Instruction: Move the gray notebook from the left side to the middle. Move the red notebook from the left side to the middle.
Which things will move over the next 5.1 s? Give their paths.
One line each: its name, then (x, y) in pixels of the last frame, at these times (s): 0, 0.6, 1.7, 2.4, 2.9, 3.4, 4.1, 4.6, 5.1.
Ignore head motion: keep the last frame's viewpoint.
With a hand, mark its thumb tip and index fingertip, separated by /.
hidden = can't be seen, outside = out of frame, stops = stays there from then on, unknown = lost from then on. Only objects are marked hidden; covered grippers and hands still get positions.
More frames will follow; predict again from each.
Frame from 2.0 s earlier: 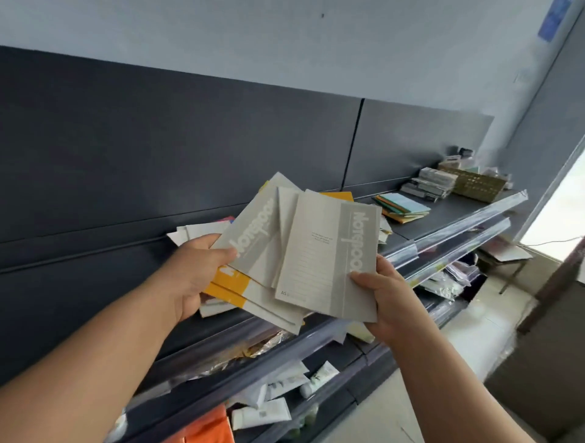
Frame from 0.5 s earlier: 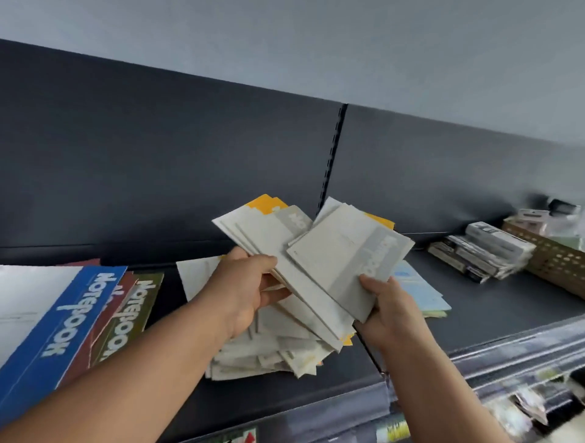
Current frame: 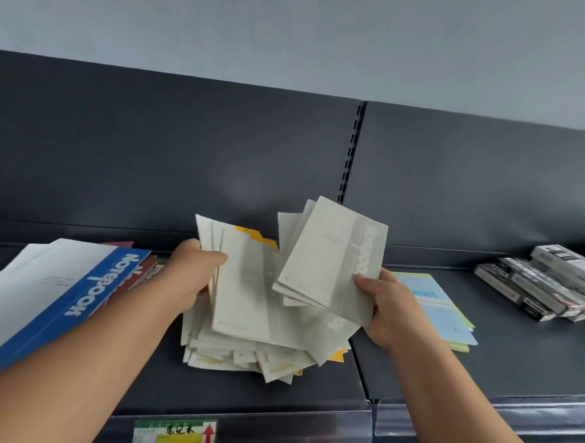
bunch of gray notebooks: (292, 279) (275, 289) (276, 293) (268, 298) (128, 287) stops
left hand: (224, 252)/(225, 253) (236, 264)/(219, 242) (237, 272)/(236, 251) (213, 294)/(193, 269) outside outside outside outside outside
right hand: (351, 278)/(349, 264) (327, 290)/(328, 279) (327, 296)/(322, 282) (311, 297)/(323, 280) (36, 350)/(76, 291) outside outside outside outside

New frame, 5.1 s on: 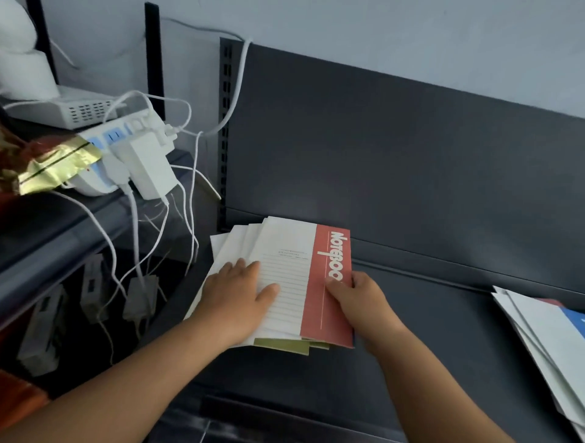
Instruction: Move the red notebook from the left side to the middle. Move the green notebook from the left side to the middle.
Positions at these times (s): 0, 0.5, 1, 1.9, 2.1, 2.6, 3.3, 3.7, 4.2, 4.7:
red-striped notebook bunch: (292, 279) (348, 278) (417, 291) (555, 363) (542, 361) (562, 354) stops
green-striped notebook: hidden (254, 252) (254, 252) (254, 252) (254, 252) (254, 252) (262, 275) (268, 282) (309, 284) (385, 290)
left hand: (276, 278)/(263, 269) (307, 266)/(304, 246) (392, 282)/(390, 277) outside/(581, 355) outside/(581, 353) (541, 333)/(503, 284) (290, 268)/(263, 236) (271, 281)/(244, 279) (291, 279)/(282, 246) (374, 293)/(360, 260)
right hand: (328, 275)/(326, 280) (387, 292)/(384, 284) (504, 318)/(492, 307) outside outside outside (345, 284)/(353, 256) (321, 278)/(328, 278) (343, 297)/(344, 293) (436, 307)/(431, 297)

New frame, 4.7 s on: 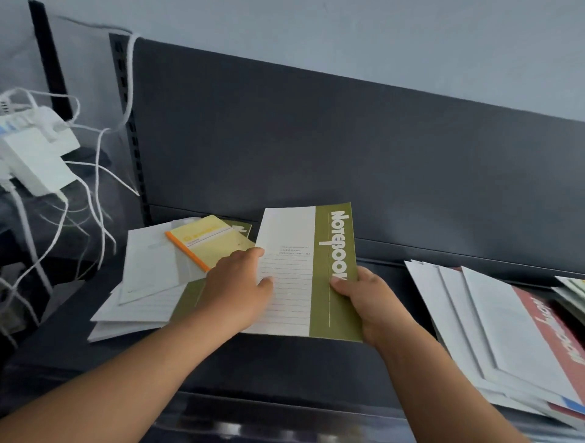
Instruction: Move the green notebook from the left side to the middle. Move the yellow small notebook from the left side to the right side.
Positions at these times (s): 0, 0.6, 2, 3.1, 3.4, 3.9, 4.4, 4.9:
green-striped notebook: (303, 271) (488, 307) stops
green-striped notebook: (174, 301) (174, 301) (174, 301) (204, 304) (228, 310) (343, 330) outside outside
small yellow notebook: (208, 241) (208, 241) (208, 241) (238, 255) (263, 254) (371, 257) outside outside
gray notebook: (155, 260) (155, 260) (155, 260) (197, 263) (225, 261) (324, 255) (552, 325) outside
left hand: (270, 269)/(261, 241) (419, 304)/(398, 264) (189, 271)/(163, 250) (178, 273)/(168, 260) (188, 258)/(197, 254) (316, 264)/(314, 254) outside outside
right hand: (331, 278)/(329, 270) (553, 323)/(547, 314) (270, 256)/(277, 244) (242, 265)/(257, 269) (270, 271)/(280, 269) (393, 285)/(390, 271) outside outside

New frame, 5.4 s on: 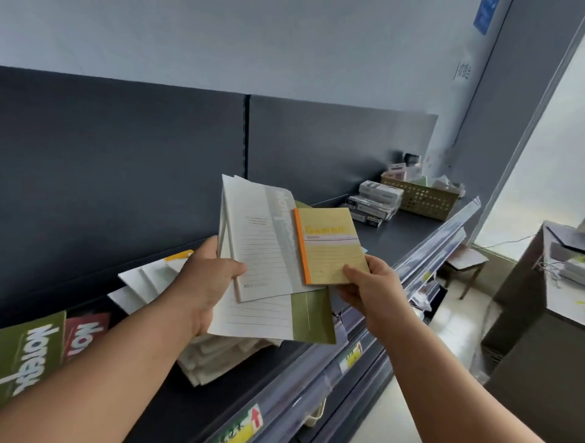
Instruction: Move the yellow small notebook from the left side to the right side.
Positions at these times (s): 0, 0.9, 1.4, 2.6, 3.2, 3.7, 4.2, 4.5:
green-striped notebook: (274, 306) (269, 281) (246, 291) (170, 261) (217, 264) (270, 238) (240, 248) (177, 267)
gray notebook: (267, 239) (294, 216) (276, 218) (272, 248) hidden hidden hidden hidden
gray notebook: hidden hidden hidden (85, 227) (169, 226) (219, 275) (218, 283) (193, 288)
left hand: (243, 265)/(249, 241) (263, 249)/(258, 229) (245, 249)/(238, 229) (164, 269)/(156, 251) (212, 257)/(218, 248) (209, 277)/(214, 266) (222, 250)/(196, 255) (205, 296)/(204, 282)
right hand: (346, 267)/(343, 258) (351, 241)/(352, 236) (278, 242)/(282, 238) (271, 253)/(270, 250) (281, 256)/(277, 256) (325, 229)/(320, 225) (303, 234)/(299, 232) (261, 247)/(256, 246)

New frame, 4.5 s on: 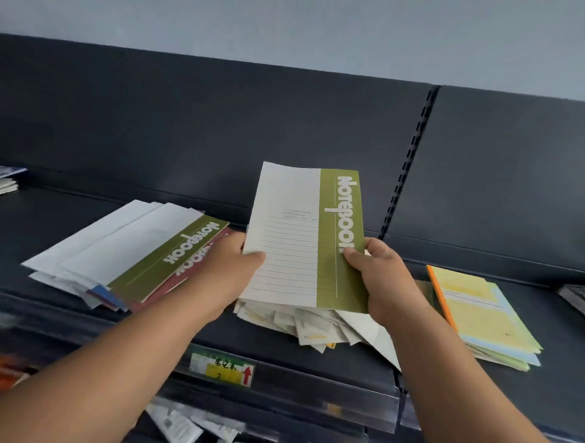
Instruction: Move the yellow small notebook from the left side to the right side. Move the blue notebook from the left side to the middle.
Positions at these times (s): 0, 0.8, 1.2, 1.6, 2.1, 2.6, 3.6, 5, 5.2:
green-striped notebook: (306, 237) (151, 242) (186, 273) stops
gray notebook: (280, 249) (206, 216) stops
blue-striped notebook bunch: hidden outside outside outside outside outside (35, 195) (166, 252) (164, 254)
gray notebook: hidden outside outside outside outside outside (17, 168) (151, 227) (150, 224)
left hand: (260, 251)/(271, 242) (24, 231)/(26, 208) outside outside outside outside outside (94, 217)/(109, 216) (101, 215)/(109, 199)
right hand: (344, 248)/(340, 243) (149, 246)/(183, 225) outside/(12, 199) outside outside outside (50, 182)/(58, 179) (177, 237)/(187, 228) (178, 236)/(186, 225)

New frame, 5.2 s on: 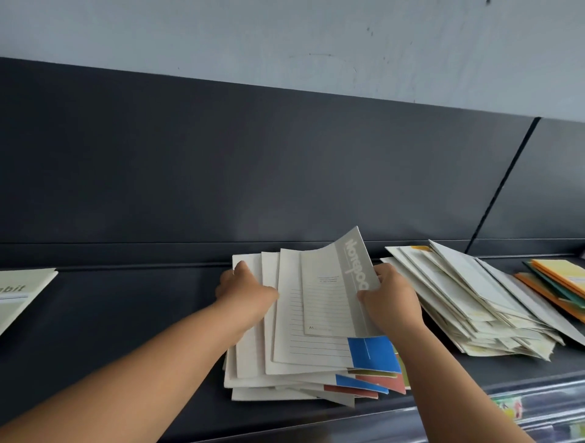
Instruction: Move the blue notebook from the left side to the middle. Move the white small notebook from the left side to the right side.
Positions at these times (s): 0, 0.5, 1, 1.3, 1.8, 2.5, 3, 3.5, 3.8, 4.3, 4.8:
blue-striped notebook bunch: (306, 312) (327, 305) stops
gray notebook: (340, 285) (410, 254) (485, 277) (346, 274) stops
bunch of small white Gambit notebooks: (20, 292) (20, 292) (20, 292) (20, 292) (20, 292) (44, 310) (34, 331) (55, 327) (73, 318) (179, 287) (357, 332)
left hand: (268, 289)/(245, 266) (314, 273)/(304, 240) (331, 272)/(321, 240) (283, 267)/(270, 233) (56, 289)/(36, 258) outside outside outside outside (42, 265)/(74, 267) (309, 327)/(320, 321)
right hand: (364, 290)/(365, 276) (441, 257)/(432, 241) (486, 284)/(501, 272) (384, 258)/(389, 240) (149, 285)/(164, 256) outside outside outside (3, 317)/(32, 302) (121, 294)/(142, 283) (376, 367)/(387, 344)

